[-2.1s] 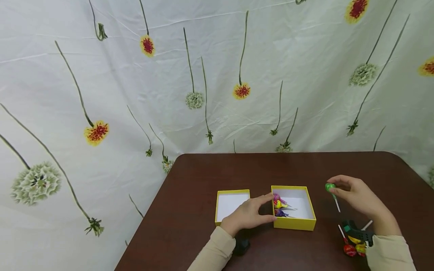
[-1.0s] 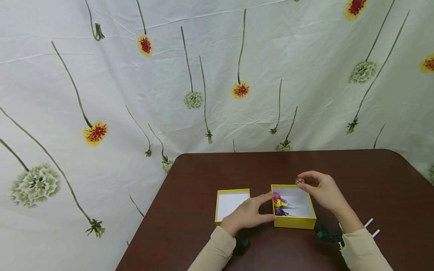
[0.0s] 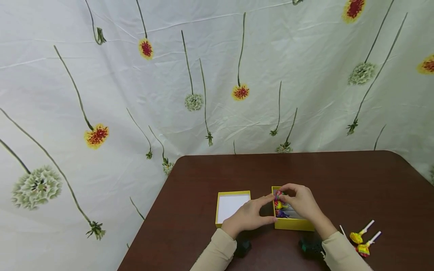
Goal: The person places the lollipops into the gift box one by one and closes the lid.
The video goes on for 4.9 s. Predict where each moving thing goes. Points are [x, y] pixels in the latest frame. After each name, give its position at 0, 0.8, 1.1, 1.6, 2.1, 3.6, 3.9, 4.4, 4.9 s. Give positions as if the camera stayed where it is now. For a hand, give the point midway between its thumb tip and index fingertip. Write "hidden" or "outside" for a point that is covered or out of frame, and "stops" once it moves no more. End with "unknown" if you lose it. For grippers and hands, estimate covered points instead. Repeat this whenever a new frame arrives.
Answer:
red lollipop: [360, 254] [360, 254] [360, 254] [360, 254] [360, 254] [345, 244] [339, 233] [330, 217] [324, 203]
right hand: [270, 193] [269, 198] [270, 194] [306, 178] [332, 209] [332, 243] [328, 231] [320, 216] [312, 203]

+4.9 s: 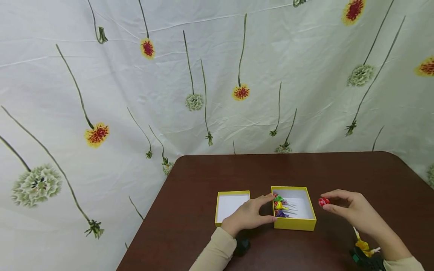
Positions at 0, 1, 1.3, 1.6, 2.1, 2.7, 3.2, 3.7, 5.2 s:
red lollipop: [323, 202] [287, 200] [284, 205] [285, 206] [285, 208] [298, 216] stops
right hand: [312, 203] [277, 200] [274, 206] [274, 208] [275, 209] [276, 207] [286, 198] [301, 201] [353, 252]

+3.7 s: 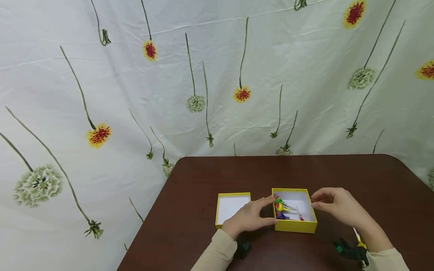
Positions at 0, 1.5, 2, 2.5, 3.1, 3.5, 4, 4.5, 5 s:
yellow lollipop: hidden [365, 261] [364, 262] [361, 260] [351, 245] [342, 231] [326, 216] [309, 207] [295, 202]
right hand: [302, 203] [355, 255] [352, 259] [349, 260] [340, 244] [332, 229] [315, 215] [298, 206] [285, 201]

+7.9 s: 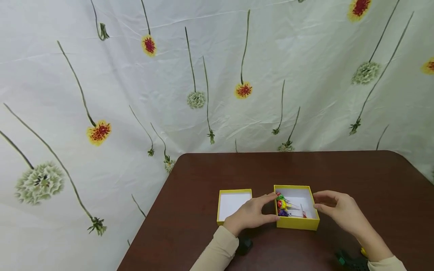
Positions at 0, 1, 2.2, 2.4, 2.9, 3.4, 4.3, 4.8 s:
yellow lollipop: [364, 251] [367, 248] [367, 236] [367, 230] [361, 222] [356, 215] [333, 196] [322, 191]
right hand: [304, 201] [348, 246] [350, 232] [350, 226] [346, 218] [341, 210] [319, 194] [309, 188]

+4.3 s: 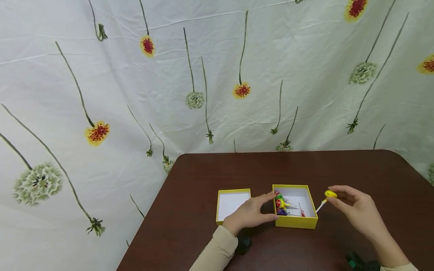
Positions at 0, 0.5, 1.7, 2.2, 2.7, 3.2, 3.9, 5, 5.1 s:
yellow lollipop: [331, 194] [320, 190] [293, 193] [288, 197] [286, 198] [286, 197] [286, 198] [295, 207] [295, 207]
right hand: [317, 193] [307, 188] [281, 193] [277, 196] [276, 198] [275, 197] [276, 197] [275, 193] [272, 193]

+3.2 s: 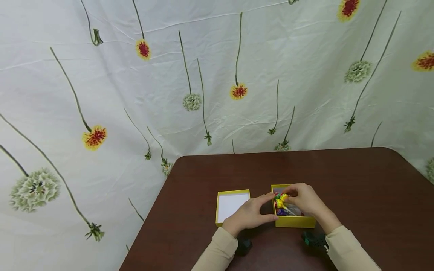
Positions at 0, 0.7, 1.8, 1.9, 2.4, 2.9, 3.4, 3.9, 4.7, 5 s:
yellow lollipop: [284, 197] [285, 198] [294, 207] stops
left hand: [269, 204] [269, 204] [266, 202] [263, 199] [230, 198] [211, 210] [211, 213] [214, 213] [214, 211] [213, 206]
right hand: [274, 197] [275, 197] [274, 193] [271, 193] [244, 201] [235, 213] [240, 214] [239, 214] [238, 211] [238, 204]

